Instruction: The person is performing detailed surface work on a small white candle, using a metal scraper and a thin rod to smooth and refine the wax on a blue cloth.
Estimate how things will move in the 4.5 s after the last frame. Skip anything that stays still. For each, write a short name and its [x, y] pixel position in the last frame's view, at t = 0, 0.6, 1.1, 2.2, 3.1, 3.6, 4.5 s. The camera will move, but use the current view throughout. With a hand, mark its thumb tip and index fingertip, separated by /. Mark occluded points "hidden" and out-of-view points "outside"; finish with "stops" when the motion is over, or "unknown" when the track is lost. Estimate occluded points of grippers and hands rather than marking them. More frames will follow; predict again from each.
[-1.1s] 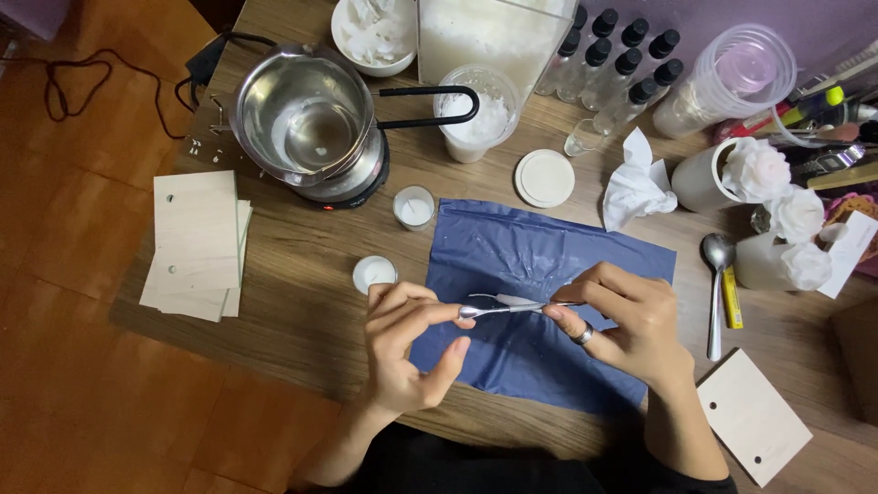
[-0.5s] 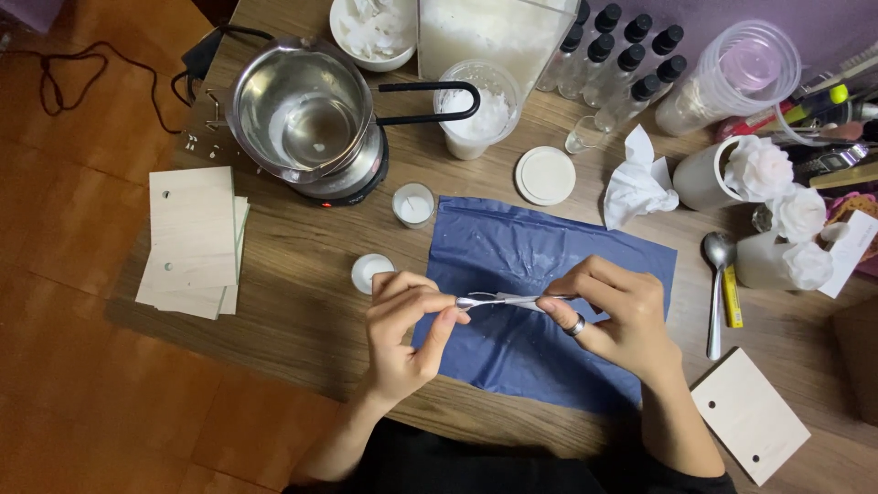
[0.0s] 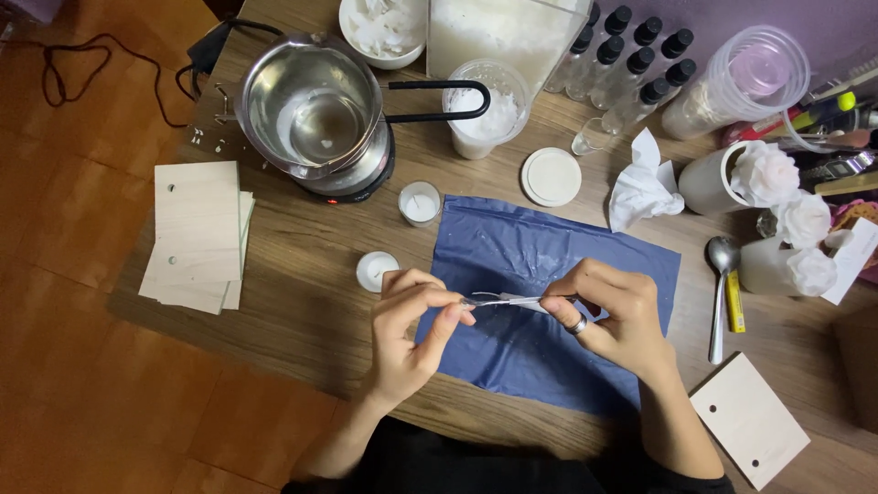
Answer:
thin metal rod with a small spoon tip: [530, 299] [531, 303] [528, 305] [531, 309] [564, 294] [588, 264] [603, 274]
left hand: [458, 303]/[470, 309] [458, 301]/[470, 310] [469, 304]/[464, 301] [461, 303]/[466, 319] [265, 110]/[270, 123] [266, 73]/[269, 84] [512, 263]/[513, 267]
right hand: [540, 298]/[541, 304] [551, 297]/[555, 302] [552, 300]/[557, 306] [558, 307]/[566, 310] [581, 303]/[597, 291] [606, 264]/[614, 262] [614, 279]/[614, 279]

